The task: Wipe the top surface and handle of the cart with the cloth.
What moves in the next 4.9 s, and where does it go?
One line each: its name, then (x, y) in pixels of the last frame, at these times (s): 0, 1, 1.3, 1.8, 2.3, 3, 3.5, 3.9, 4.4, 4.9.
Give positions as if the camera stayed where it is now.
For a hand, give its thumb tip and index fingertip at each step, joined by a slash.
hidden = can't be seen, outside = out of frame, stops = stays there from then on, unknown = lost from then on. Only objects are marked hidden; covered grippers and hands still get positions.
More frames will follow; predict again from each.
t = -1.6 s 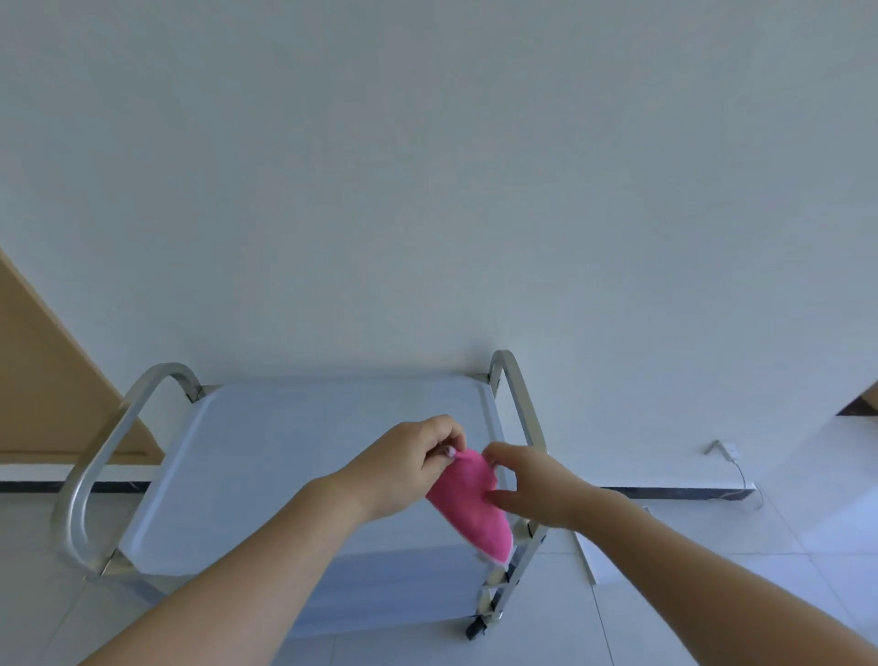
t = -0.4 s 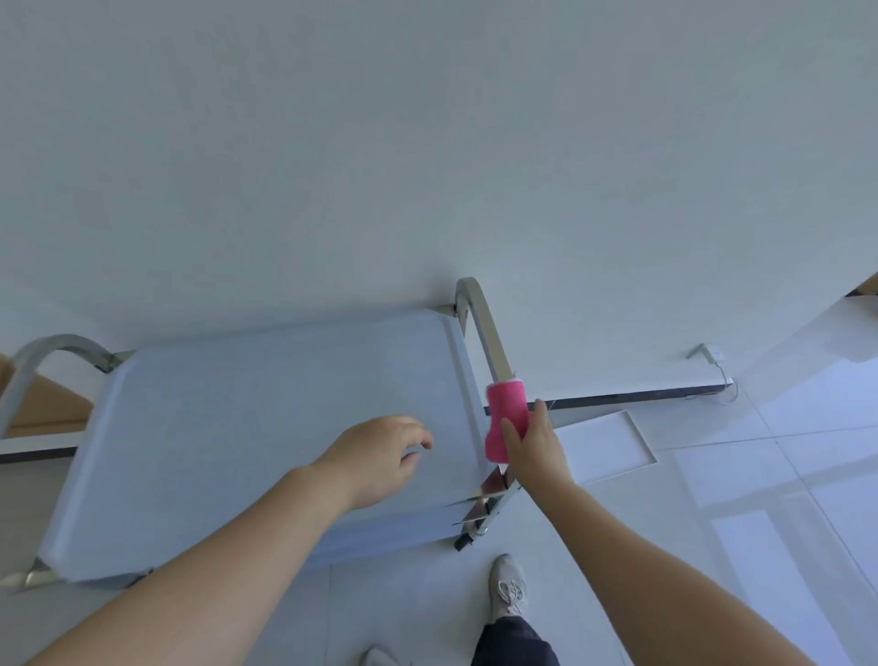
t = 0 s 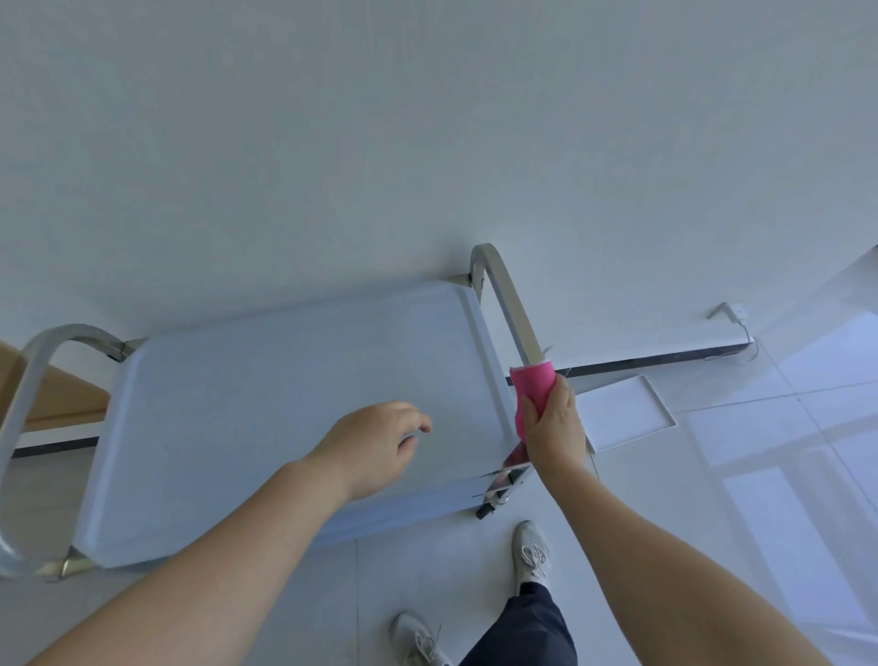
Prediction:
pink cleaning cloth: (532, 391) (494, 310) (479, 276) (471, 270) (234, 336) (32, 394) outside (22, 340) (61, 354) (74, 358)
left hand: (411, 428)/(429, 422) (381, 332)/(397, 329) (382, 321)/(395, 317) (327, 326)/(342, 319) (173, 360)/(161, 326) outside outside (1, 340)/(5, 346) (56, 350)/(56, 354) (66, 361)/(66, 338)
right hand: (530, 396)/(549, 384) (495, 296)/(513, 291) (478, 296)/(490, 267) (485, 293)/(459, 266) (222, 316)/(228, 323) (57, 411)/(27, 392) (23, 279)/(32, 288) (91, 342)/(93, 345) (76, 331)/(87, 328) (59, 347)/(74, 347)

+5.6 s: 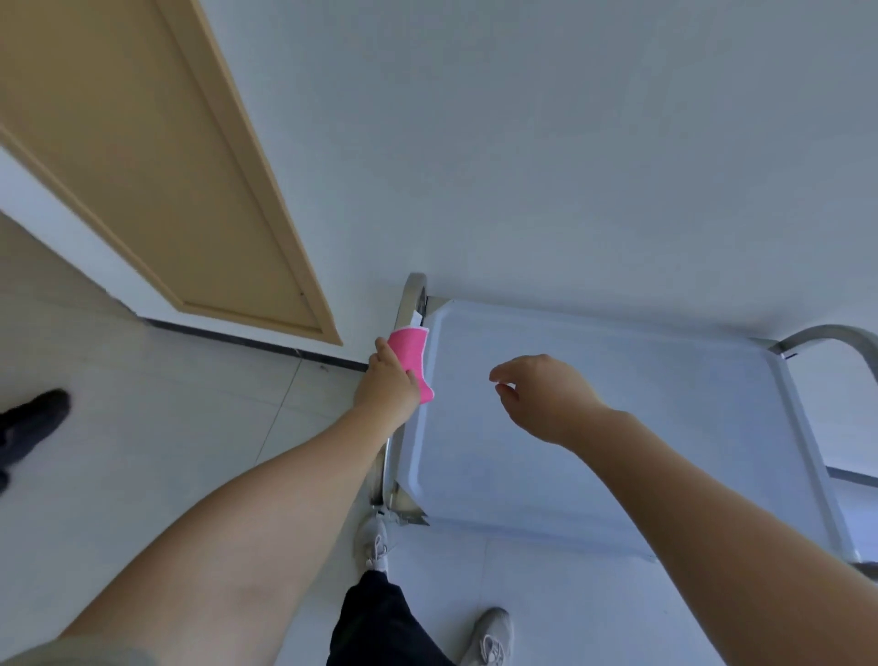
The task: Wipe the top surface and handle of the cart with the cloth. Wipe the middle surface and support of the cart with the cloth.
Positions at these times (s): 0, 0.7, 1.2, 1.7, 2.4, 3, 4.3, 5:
pink cleaning cloth: (412, 358) (389, 460) (380, 517) outside outside (661, 664) (652, 554) (654, 515)
left hand: (407, 369)/(373, 335) (395, 482)/(366, 456) (377, 527)/(373, 529) outside/(474, 642) outside (615, 654)/(621, 649) (635, 564)/(631, 561) (608, 542)/(606, 539)
right hand: (504, 379)/(494, 379) (492, 506)/(479, 501) (513, 578)/(495, 551) outside/(474, 601) outside (718, 645)/(709, 643) (661, 559)/(656, 527) (665, 522)/(654, 501)

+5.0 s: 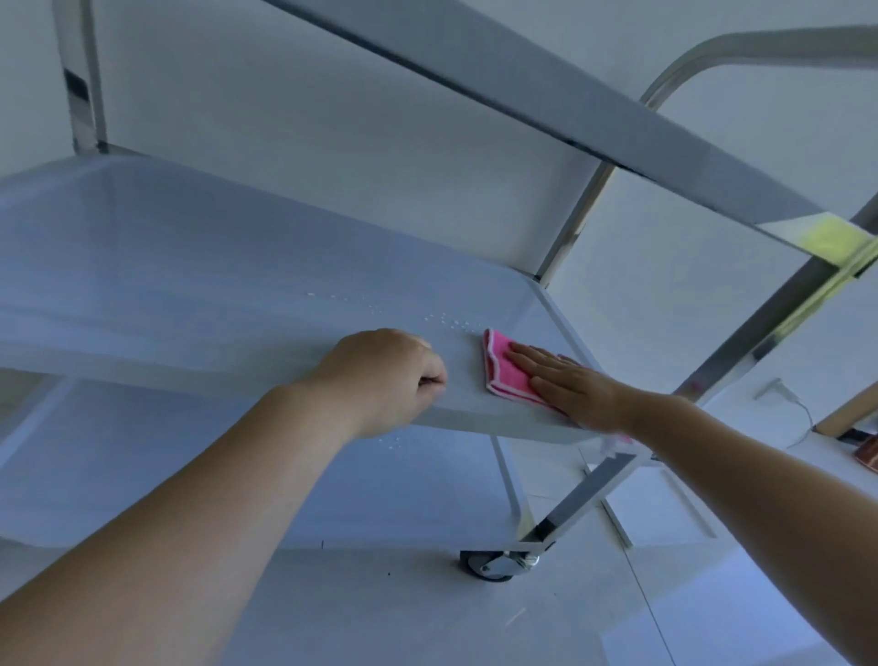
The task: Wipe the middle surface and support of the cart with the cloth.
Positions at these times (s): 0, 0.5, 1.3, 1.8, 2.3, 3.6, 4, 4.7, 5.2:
pink cleaning cloth: (516, 373) (514, 310) (503, 298) (496, 269) (449, 296) (409, 275) (410, 249) (294, 326) (267, 320)
left hand: (441, 379)/(436, 387) (403, 363)/(397, 372) (406, 366)/(375, 373) (409, 363)/(394, 372) (410, 360)/(379, 374) (279, 353)/(265, 366) (254, 334)/(241, 353) (244, 316)/(223, 341) (170, 295)/(137, 320)
right hand: (534, 378)/(512, 348) (523, 323)/(513, 306) (508, 310)/(502, 293) (496, 273)/(498, 264) (461, 302)/(446, 282) (412, 279)/(400, 256) (411, 245)/(409, 231) (301, 332)/(266, 294) (295, 330)/(246, 307)

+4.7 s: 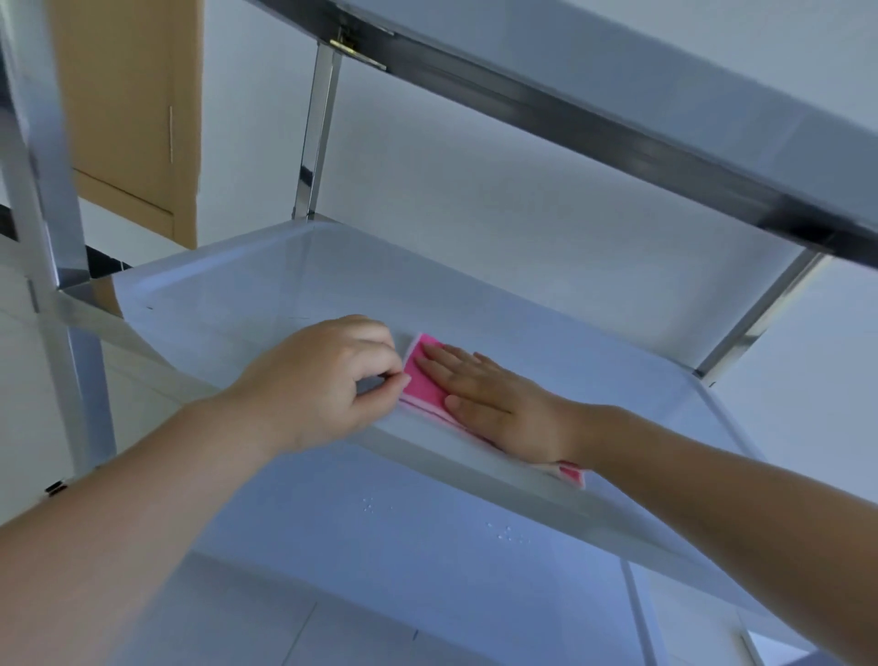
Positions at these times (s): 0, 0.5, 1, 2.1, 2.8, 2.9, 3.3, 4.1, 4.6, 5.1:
pink cleaning cloth: (442, 389) (420, 379) (468, 314) (350, 344) (350, 287) (369, 277) (399, 261) (300, 265) (334, 238) (314, 224)
left hand: (408, 374)/(381, 394) (349, 343)/(317, 362) (335, 339)/(307, 357) (289, 299)/(264, 327) (223, 317)/(176, 334) (222, 318)/(175, 336) (208, 281)/(181, 324) (174, 303)/(147, 331) (168, 340)/(180, 317) (169, 342)/(179, 318)
right hand: (448, 397)/(421, 353) (444, 394)/(404, 363) (476, 321)/(458, 300) (343, 363)/(317, 323) (355, 294)/(335, 272) (372, 286)/(357, 267) (399, 261)/(388, 247) (301, 275)/(285, 257) (318, 236)/(310, 232) (300, 214)/(301, 220)

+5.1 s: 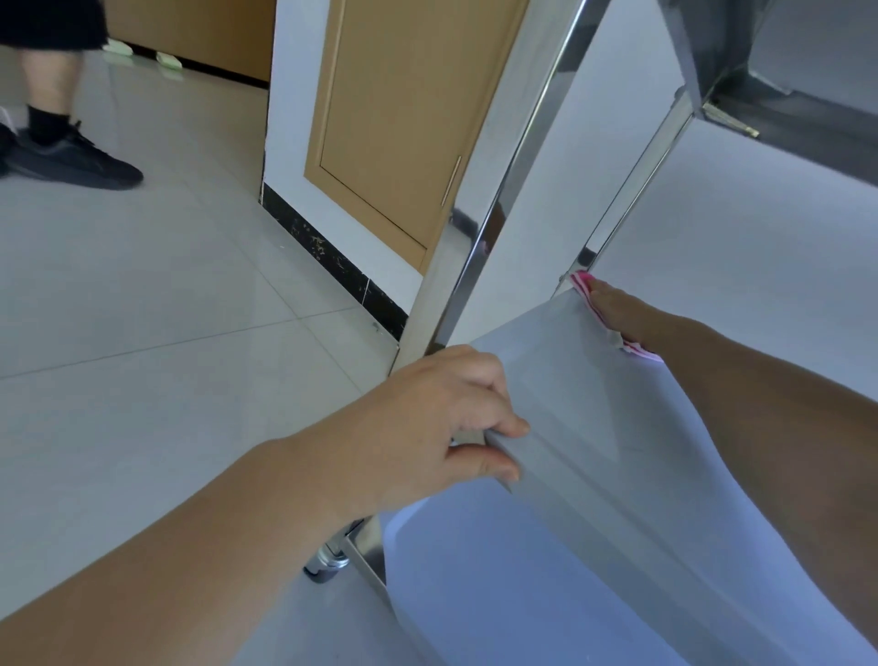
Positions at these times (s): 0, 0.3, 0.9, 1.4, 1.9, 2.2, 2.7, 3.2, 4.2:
pink cleaning cloth: (593, 297) (563, 304) (525, 356) (477, 417) (460, 416) (435, 413) (423, 382) (557, 499) outside
left hand: (519, 465)/(524, 429) (519, 471)/(526, 429) (371, 575)/(399, 558) (358, 559)/(384, 558) (317, 565)/(341, 570) (241, 617)/(280, 619) (232, 632)/(242, 630) outside outside
right hand: (584, 286)/(574, 288) (538, 311)/(514, 298) (517, 367)/(489, 327) (480, 453)/(451, 370) (476, 444)/(452, 362) (506, 479)/(414, 412) (407, 443)/(357, 366) (545, 574)/(485, 485) outside

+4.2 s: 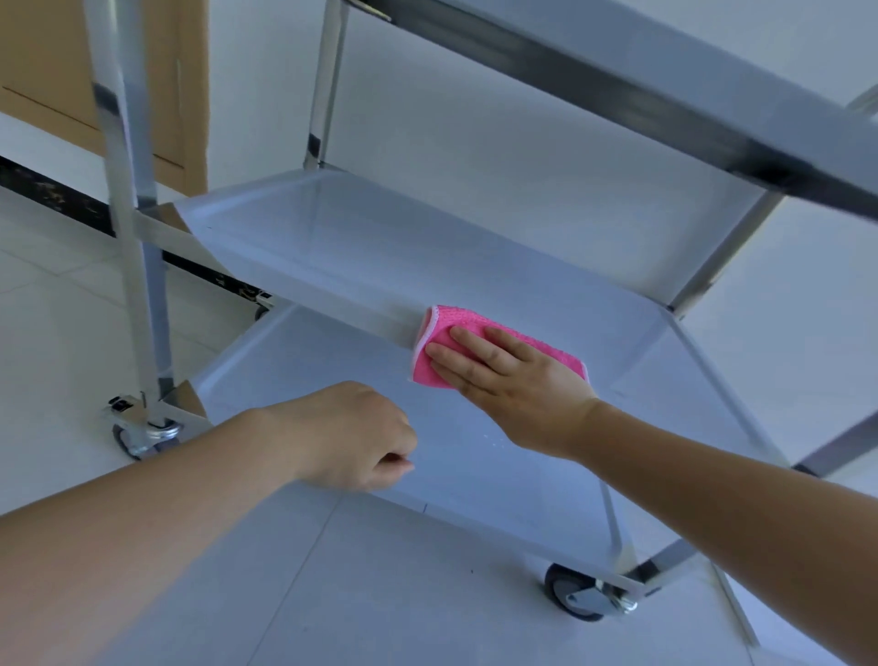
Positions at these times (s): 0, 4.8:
pink cleaning cloth: (473, 349) (152, 50)
left hand: (414, 458)/(378, 453) (51, 270)/outside
right hand: (487, 397)/(441, 356) (235, 146)/(145, 55)

